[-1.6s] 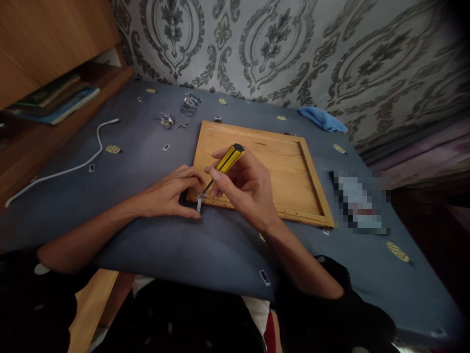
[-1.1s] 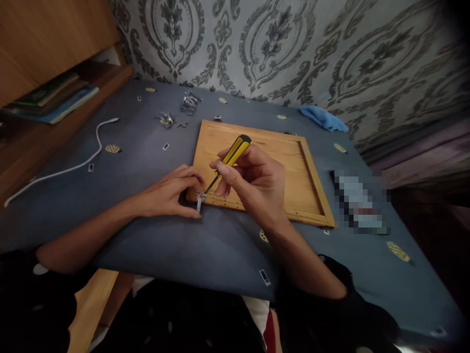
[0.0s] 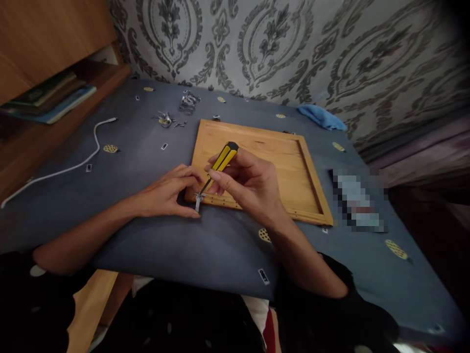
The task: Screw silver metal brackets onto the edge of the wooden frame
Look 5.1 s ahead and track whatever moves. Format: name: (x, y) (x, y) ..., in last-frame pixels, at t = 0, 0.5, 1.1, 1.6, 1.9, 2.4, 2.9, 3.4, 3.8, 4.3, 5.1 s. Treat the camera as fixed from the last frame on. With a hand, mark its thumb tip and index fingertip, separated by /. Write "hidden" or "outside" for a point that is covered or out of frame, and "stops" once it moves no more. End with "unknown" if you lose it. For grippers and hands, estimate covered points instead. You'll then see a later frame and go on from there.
yellow and black screwdriver: (220, 164) (218, 166) (227, 163) (224, 165) (223, 166) (220, 166) (219, 166) (206, 160) (208, 161) (228, 158) (219, 164)
right hand: (207, 175)/(213, 172) (205, 175)/(205, 168) (206, 168)/(229, 173) (204, 170)/(227, 174) (199, 175)/(222, 175) (201, 177)/(214, 176) (198, 174)/(206, 169) (191, 171)/(205, 171) (193, 174)/(198, 169) (205, 163)/(232, 168) (200, 176)/(213, 172)

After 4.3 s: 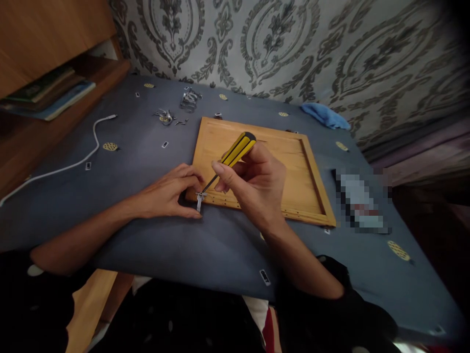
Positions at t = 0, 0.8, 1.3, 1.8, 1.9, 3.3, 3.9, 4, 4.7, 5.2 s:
yellow and black screwdriver: (231, 158) (221, 164) (223, 168) (231, 163) (230, 163) (243, 163) (224, 169) (223, 169) (223, 171) (231, 169)
right hand: (207, 162)/(235, 168) (202, 176)/(215, 172) (199, 176)/(220, 182) (206, 166)/(233, 176) (206, 167)/(231, 177) (217, 165)/(235, 175) (204, 174)/(225, 179) (202, 174)/(221, 176) (201, 177)/(223, 180) (205, 172)/(233, 180)

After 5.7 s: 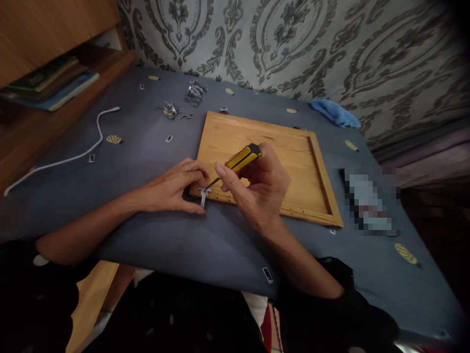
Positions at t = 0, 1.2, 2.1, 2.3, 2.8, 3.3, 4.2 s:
yellow and black screwdriver: (236, 163) (237, 161) (228, 161) (229, 162) (248, 159) (233, 163) (231, 163)
right hand: (208, 169)/(234, 173) (217, 164)/(235, 176) (213, 171)/(214, 166) (210, 170)/(226, 173) (228, 156)/(242, 169) (213, 166)/(233, 176) (209, 169)/(229, 175)

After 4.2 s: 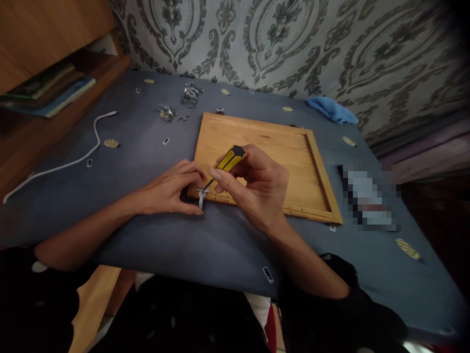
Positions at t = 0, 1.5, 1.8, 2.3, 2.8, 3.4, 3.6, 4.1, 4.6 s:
yellow and black screwdriver: (225, 164) (232, 168) (230, 168) (226, 166) (230, 171) (238, 165) (233, 167) (230, 169) (229, 170)
right hand: (204, 170)/(225, 176) (205, 170)/(233, 179) (205, 170)/(230, 176) (211, 169)/(212, 166) (202, 177)/(234, 181) (216, 163)/(237, 174) (213, 166)/(234, 175) (207, 170)/(228, 176) (203, 174)/(219, 171)

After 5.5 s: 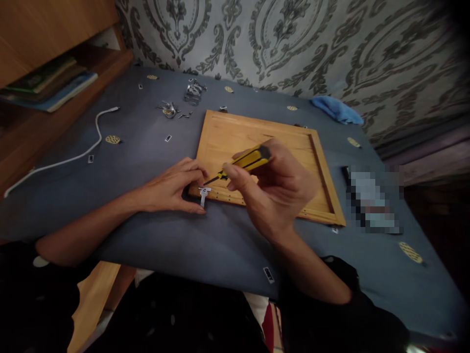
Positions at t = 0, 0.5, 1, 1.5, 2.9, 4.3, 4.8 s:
yellow and black screwdriver: (240, 164) (235, 164) (231, 168) (229, 163) stops
right hand: (220, 164)/(242, 177) (215, 166)/(236, 175) (212, 172)/(230, 180) (209, 174)/(219, 170) (209, 170)/(235, 174) (212, 169)/(234, 175) (213, 168)/(229, 172)

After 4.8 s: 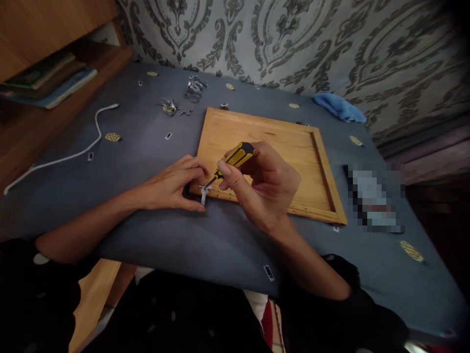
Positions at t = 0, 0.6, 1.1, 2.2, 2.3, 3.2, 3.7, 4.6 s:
yellow and black screwdriver: (231, 160) (244, 158) (234, 160) (229, 160) stops
right hand: (213, 165)/(230, 170) (229, 157)/(240, 168) (217, 162)/(232, 166) (212, 165)/(224, 166) (213, 164)/(225, 168) (211, 166)/(223, 168) (210, 168)/(232, 167) (208, 170)/(227, 172)

